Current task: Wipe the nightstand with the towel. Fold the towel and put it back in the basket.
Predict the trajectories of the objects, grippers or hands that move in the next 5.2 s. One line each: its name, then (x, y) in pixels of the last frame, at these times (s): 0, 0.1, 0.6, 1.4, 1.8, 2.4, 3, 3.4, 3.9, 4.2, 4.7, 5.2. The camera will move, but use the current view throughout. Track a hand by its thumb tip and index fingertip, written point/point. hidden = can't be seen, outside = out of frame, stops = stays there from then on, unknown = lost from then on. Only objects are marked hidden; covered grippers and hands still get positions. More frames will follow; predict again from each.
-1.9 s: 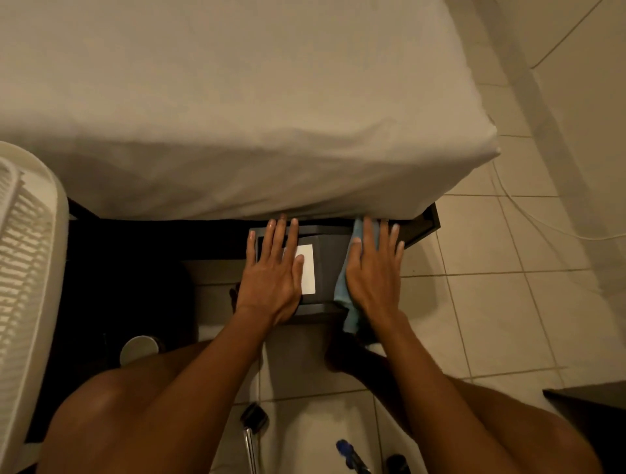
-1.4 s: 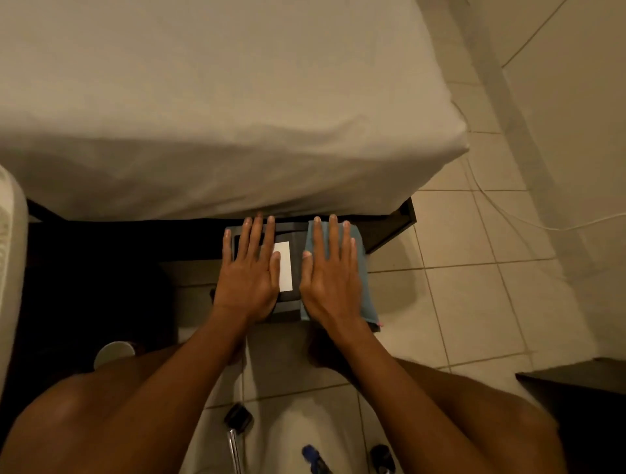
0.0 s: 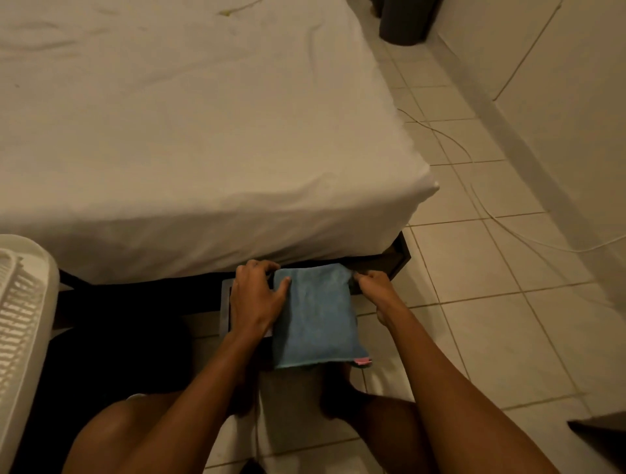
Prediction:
blue towel: (317, 316) (318, 316) (321, 324) (304, 458) outside hidden hidden hidden hidden hidden hidden hidden
left hand: (288, 276)/(278, 268) (289, 275)/(283, 273) (325, 269)/(317, 271) (329, 287)/(350, 241) unknown
right hand: (354, 276)/(354, 276) (357, 275)/(356, 272) (336, 290)/(335, 278) (359, 302)/(333, 286) unknown

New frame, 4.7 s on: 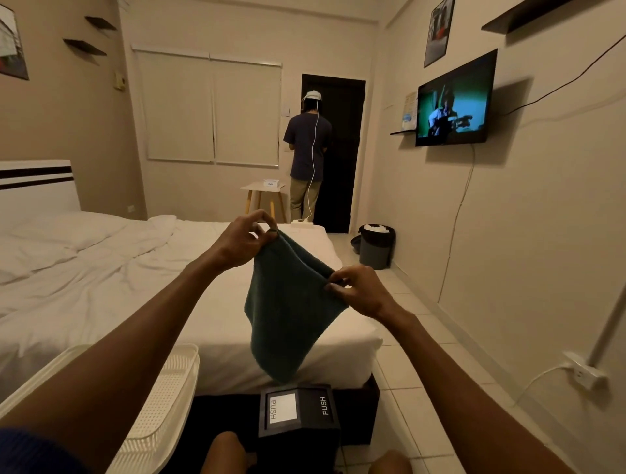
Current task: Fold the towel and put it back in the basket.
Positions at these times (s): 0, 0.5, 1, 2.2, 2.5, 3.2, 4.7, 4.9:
blue towel: (291, 304) (306, 303) (315, 297) (313, 291) (307, 292) (306, 299) (302, 302) (302, 303)
left hand: (275, 231)/(277, 226) (274, 248)/(282, 244) (276, 239)/(278, 235) (271, 235)/(275, 231) (261, 234)/(264, 231) (256, 267)/(254, 263) (307, 253)/(310, 259) (307, 251)/(311, 258)
right hand: (329, 284)/(325, 282) (344, 268)/(339, 267) (349, 260)/(347, 259) (355, 255)/(352, 260) (344, 249)/(340, 252) (328, 254)/(324, 249) stops

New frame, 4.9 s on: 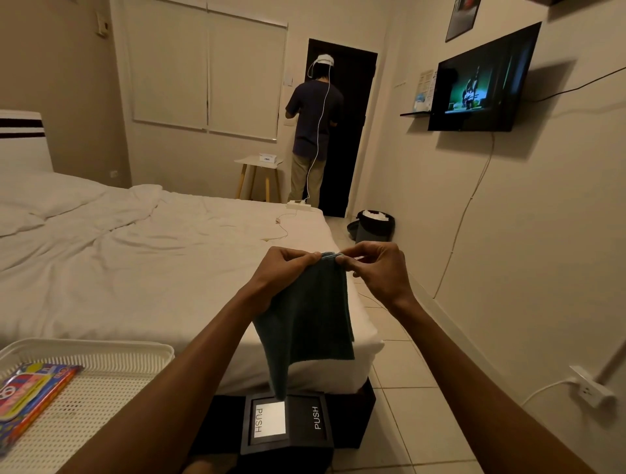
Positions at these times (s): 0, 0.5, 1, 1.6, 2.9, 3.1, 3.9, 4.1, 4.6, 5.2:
blue towel: (305, 316) (307, 318) (311, 311) (332, 299) (315, 275) (300, 281) (139, 325) (96, 339) (64, 413) (46, 396)
left hand: (316, 251)/(320, 259) (321, 250)/(326, 259) (319, 248)/(323, 250) (277, 289)/(276, 285) (260, 235)/(251, 239) (252, 228)/(241, 225) (67, 278)/(75, 268) (28, 288)/(35, 281) outside outside
right hand: (337, 257)/(339, 253) (332, 254)/(334, 246) (332, 251)/(333, 250) (357, 240)/(357, 237) (361, 214)/(358, 214) (363, 224)/(359, 222) (204, 269)/(203, 266) (162, 284)/(161, 283) (103, 434)/(104, 435) (105, 374)/(100, 376)

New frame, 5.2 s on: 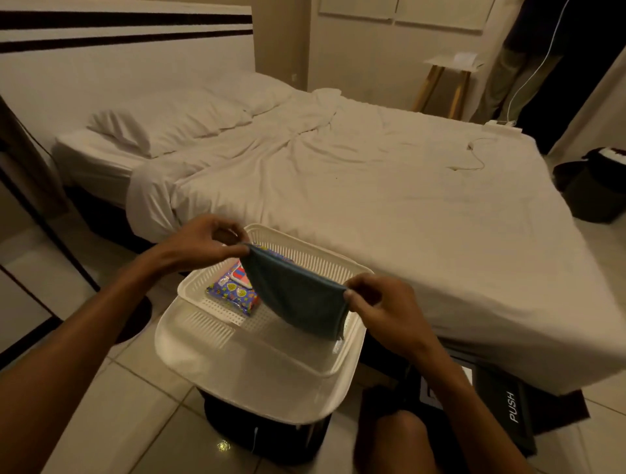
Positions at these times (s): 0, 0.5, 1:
left hand: (251, 252)/(249, 248) (293, 251)/(292, 249) (286, 269)/(282, 260)
right hand: (345, 292)/(340, 292) (358, 279)/(355, 284) (348, 287)/(345, 279)

